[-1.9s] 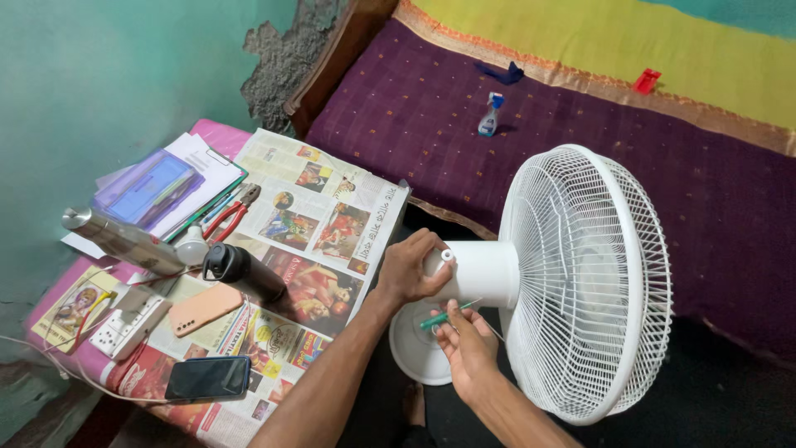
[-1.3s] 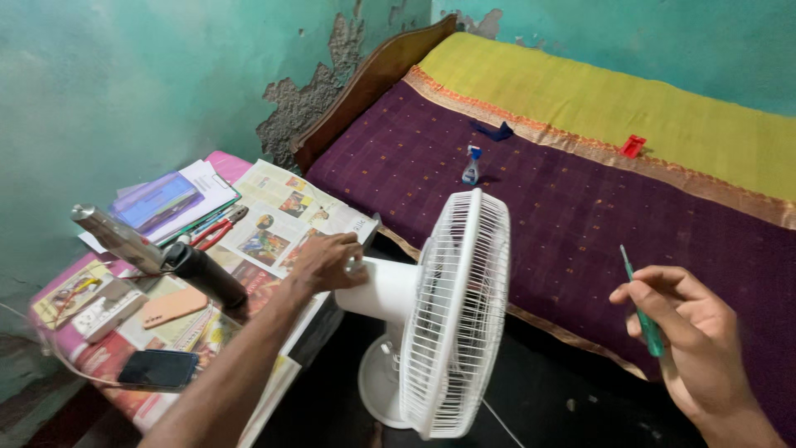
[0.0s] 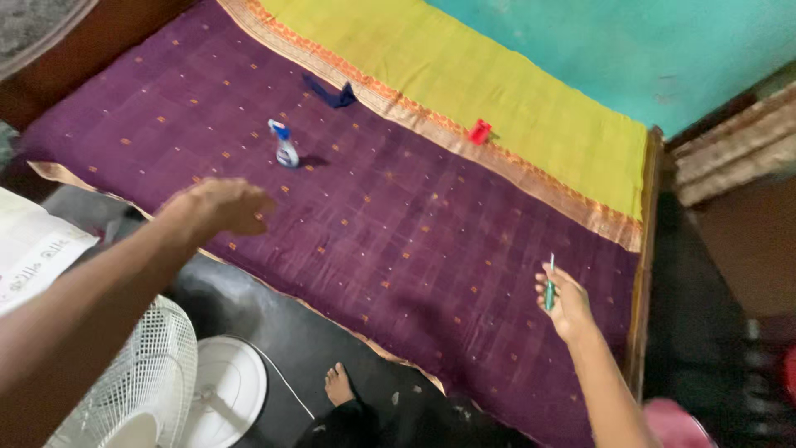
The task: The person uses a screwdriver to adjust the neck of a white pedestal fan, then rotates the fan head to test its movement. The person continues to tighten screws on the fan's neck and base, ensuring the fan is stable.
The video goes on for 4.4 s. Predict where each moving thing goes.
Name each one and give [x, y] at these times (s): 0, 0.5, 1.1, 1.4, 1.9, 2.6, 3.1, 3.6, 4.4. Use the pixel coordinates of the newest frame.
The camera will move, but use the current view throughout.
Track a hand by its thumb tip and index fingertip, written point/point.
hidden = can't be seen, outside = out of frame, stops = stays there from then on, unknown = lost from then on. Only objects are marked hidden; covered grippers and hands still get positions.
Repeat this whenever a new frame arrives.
green screwdriver: [550, 287] [495, 220] [455, 226] [502, 302] [549, 376] [504, 344] [441, 292] [247, 242] outside
left hand: [262, 227]/[272, 208] [213, 237]/[215, 235] [267, 239]/[265, 236] [322, 229]/[327, 225] [324, 265]/[324, 259] [259, 302]/[255, 289] [123, 295]/[126, 270] outside outside
right hand: [547, 273]/[541, 266] [475, 211]/[466, 212] [452, 224]/[446, 223] [497, 298]/[496, 303] [547, 375]/[544, 377] [505, 350]/[500, 348] [430, 293]/[428, 290] [245, 247]/[246, 250] outside

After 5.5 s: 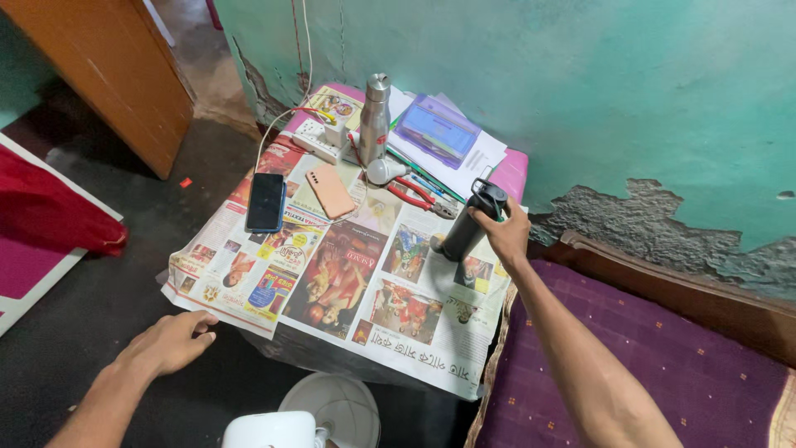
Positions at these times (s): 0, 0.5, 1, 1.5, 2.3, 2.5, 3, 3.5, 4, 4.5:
white pedestal fan: [280, 433] [280, 433] [280, 433] [280, 433] outside outside outside outside outside outside
green screwdriver: [504, 214] [503, 234] [471, 286] [458, 331] outside outside outside outside outside outside
left hand: [210, 337]/[210, 320] [230, 338]/[231, 317] [235, 345]/[239, 325] outside outside outside outside outside [287, 423]/[343, 406] outside
right hand: [472, 211]/[485, 197] [482, 233]/[505, 216] [460, 284]/[460, 280] [453, 332]/[443, 317] outside outside outside outside outside outside

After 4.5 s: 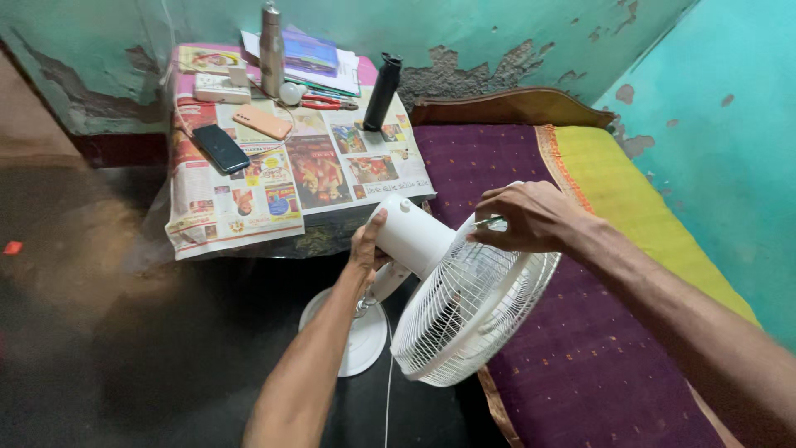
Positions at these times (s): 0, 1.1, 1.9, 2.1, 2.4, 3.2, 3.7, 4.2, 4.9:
white pedestal fan: [450, 280] [254, 262] [266, 306] [252, 297] [216, 244] [265, 263] [262, 258] [270, 245] [459, 229]
green screwdriver: [490, 223] [532, 380] [467, 375] [419, 391] [376, 379] [423, 353] hidden hidden hidden
left hand: [380, 217]/[390, 222] [372, 386]/[314, 391] outside outside [355, 424]/[314, 410] [346, 404]/[334, 386] [348, 412]/[336, 386] [351, 410]/[340, 393] [469, 400]/[460, 374]
right hand: [474, 241]/[479, 224] [516, 380]/[511, 368] [467, 375]/[450, 376] [422, 394]/[410, 387] [383, 378]/[370, 372] [424, 359]/[419, 344] [367, 390]/[362, 383] [377, 386]/[361, 379] [444, 333]/[433, 329]

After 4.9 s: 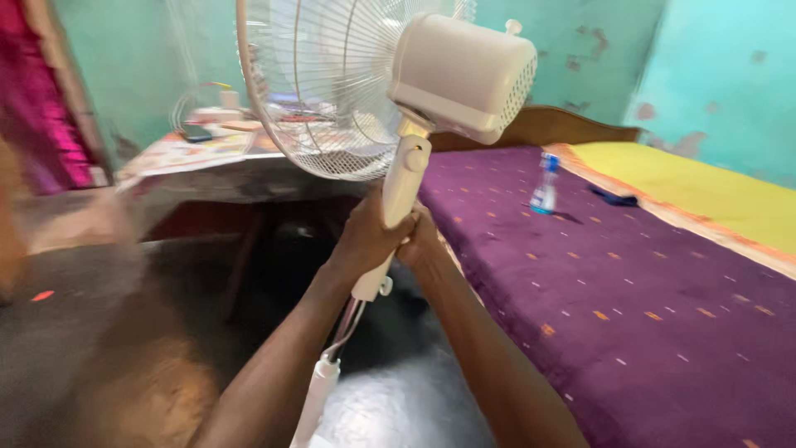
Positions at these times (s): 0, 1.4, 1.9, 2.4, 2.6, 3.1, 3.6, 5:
white pedestal fan: [404, 106] [525, 131] [237, 95] [184, 107] [195, 87] [168, 72] [178, 82] [185, 75]
left hand: [415, 221]/[392, 184] [492, 219]/[480, 195] [269, 202]/[260, 198] [222, 222]/[226, 210] [198, 231]/[218, 215] [220, 187]/[173, 182] [202, 204]/[178, 189] [188, 215]/[181, 207]
right hand: [402, 206]/[383, 199] [484, 219]/[473, 214] [339, 215]/[323, 198] [330, 226]/[314, 191] [336, 219]/[321, 186] [300, 222]/[290, 225] [278, 249]/[260, 238] [259, 228]/[242, 220]

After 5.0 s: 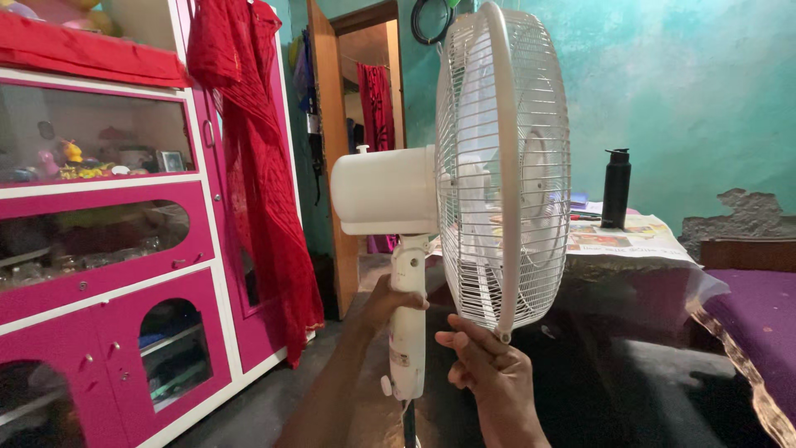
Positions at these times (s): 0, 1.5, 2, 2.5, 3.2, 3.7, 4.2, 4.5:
white pedestal fan: [448, 199] [445, 193] [451, 198] [454, 196] [444, 193] [448, 203] [462, 213] [465, 212]
left hand: [422, 304]/[421, 296] [408, 299]/[406, 267] [421, 298]/[420, 271] [427, 301]/[427, 273] [418, 298]/[418, 270] [431, 295]/[404, 272] [446, 295]/[441, 283] [450, 295]/[450, 290]
right hand: [462, 335]/[453, 322] [439, 270]/[435, 265] [450, 246]/[439, 250] [448, 248]/[443, 250] [442, 241]/[433, 246] [439, 311]/[447, 309] [467, 358]/[476, 357] [463, 359]/[470, 357]

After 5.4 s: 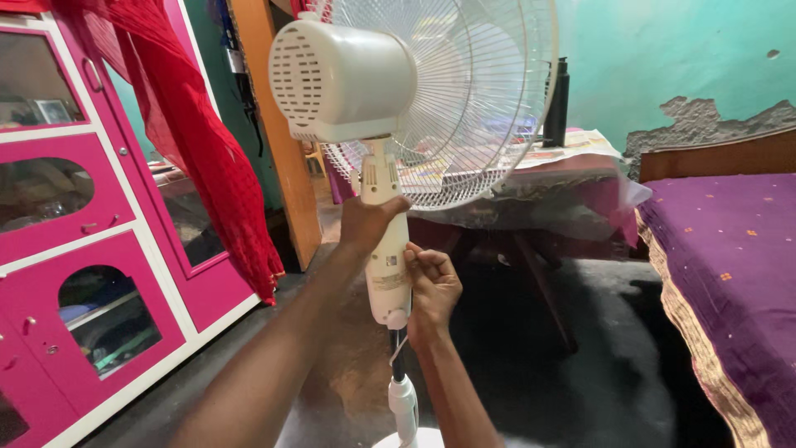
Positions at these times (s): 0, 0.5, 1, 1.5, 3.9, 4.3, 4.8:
white pedestal fan: [398, 112] [384, 114] [384, 113] [385, 115] [404, 348] [392, 158] [387, 167]
green screwdriver: hidden hidden hidden hidden hidden [480, 339] [424, 309]
left hand: [405, 202]/[399, 206] [405, 203]/[396, 203] [400, 196]/[394, 201] [402, 193]/[395, 199] [418, 243]/[397, 231] [411, 240]/[398, 228] [407, 244]/[399, 237]
right hand: [409, 254]/[417, 255] [406, 254]/[416, 253] [407, 246]/[413, 246] [405, 240]/[412, 242] outside [478, 347]/[476, 328] [420, 307]/[422, 295]

